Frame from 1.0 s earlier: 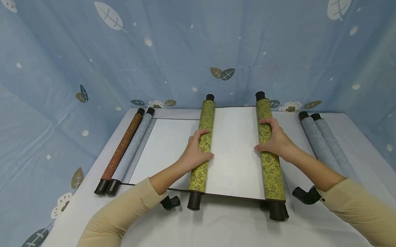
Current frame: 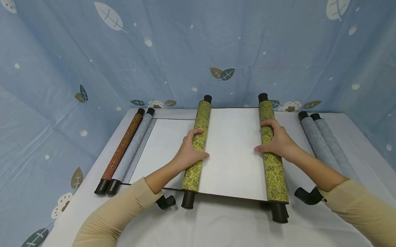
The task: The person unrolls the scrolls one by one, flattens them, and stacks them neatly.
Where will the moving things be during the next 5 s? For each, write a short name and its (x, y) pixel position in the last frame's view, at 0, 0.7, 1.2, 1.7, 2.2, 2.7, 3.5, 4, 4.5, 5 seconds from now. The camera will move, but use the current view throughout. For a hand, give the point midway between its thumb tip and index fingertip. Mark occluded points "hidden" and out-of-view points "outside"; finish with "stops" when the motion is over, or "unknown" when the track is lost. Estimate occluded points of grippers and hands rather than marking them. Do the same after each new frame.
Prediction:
yellow-green patterned scroll: (235, 151) (231, 150) (233, 150) (231, 151) (232, 154) (231, 152) (229, 150) (228, 151) stops
left hand: (205, 142) (197, 139) (194, 142) (189, 139) (193, 144) (186, 144) (179, 142) (176, 141) (176, 142) (168, 139)
right hand: (257, 135) (265, 132) (264, 134) (269, 132) (267, 133) (272, 132) (276, 130) (278, 132) (277, 134) (284, 132)

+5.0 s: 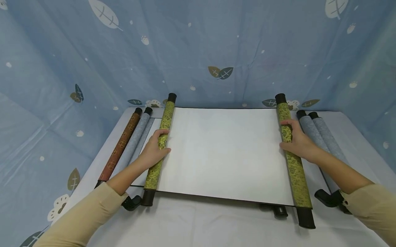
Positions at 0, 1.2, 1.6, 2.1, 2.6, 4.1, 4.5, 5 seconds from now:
yellow-green patterned scroll: (224, 151) (222, 155) (222, 155) (221, 154) (220, 153) (212, 160) stops
left hand: (166, 140) (155, 142) (152, 141) (156, 142) (150, 140) (142, 147) (140, 145) (141, 149)
right hand: (282, 131) (286, 131) (288, 131) (283, 134) (288, 132) (281, 138) (276, 139) (276, 138)

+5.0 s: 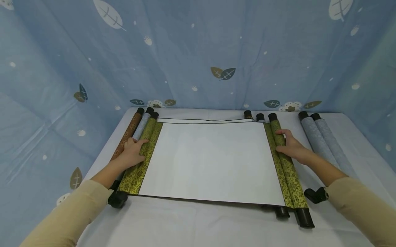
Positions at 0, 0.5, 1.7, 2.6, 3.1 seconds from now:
left hand: (143, 149) (144, 145) (165, 133) (191, 131) (214, 132)
right hand: (277, 139) (277, 138) (295, 139) (314, 136) (331, 134)

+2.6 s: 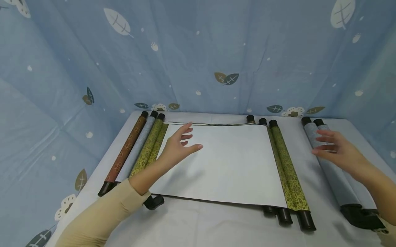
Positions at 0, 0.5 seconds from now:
left hand: (195, 134) (218, 135)
right hand: (317, 140) (334, 139)

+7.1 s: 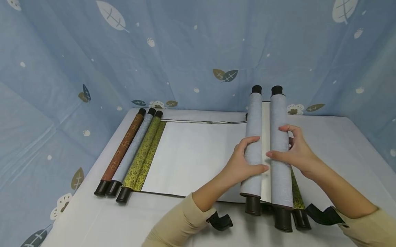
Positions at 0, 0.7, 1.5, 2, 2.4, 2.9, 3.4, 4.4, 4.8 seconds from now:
light blue patterned scroll: (266, 150) (254, 150) (249, 151) (246, 151) (244, 150) (242, 149) (241, 149) (240, 149) (238, 147)
left hand: (264, 152) (247, 154) (239, 152) (235, 147) (230, 148) (226, 145) (227, 150) (221, 148) (214, 148)
right hand: (276, 139) (263, 137) (259, 141) (257, 138) (257, 140) (260, 136) (256, 141) (259, 139) (265, 139)

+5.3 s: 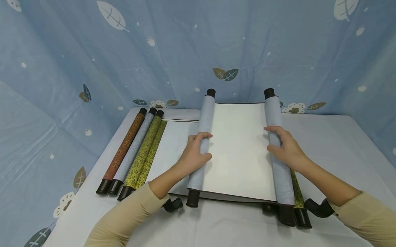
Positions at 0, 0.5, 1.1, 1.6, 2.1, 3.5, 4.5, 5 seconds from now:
left hand: (210, 145) (210, 146) (202, 142) (201, 144) (194, 140) (184, 137) (177, 137) (172, 137)
right hand: (268, 137) (269, 139) (276, 135) (274, 137) (281, 134) (290, 134) stops

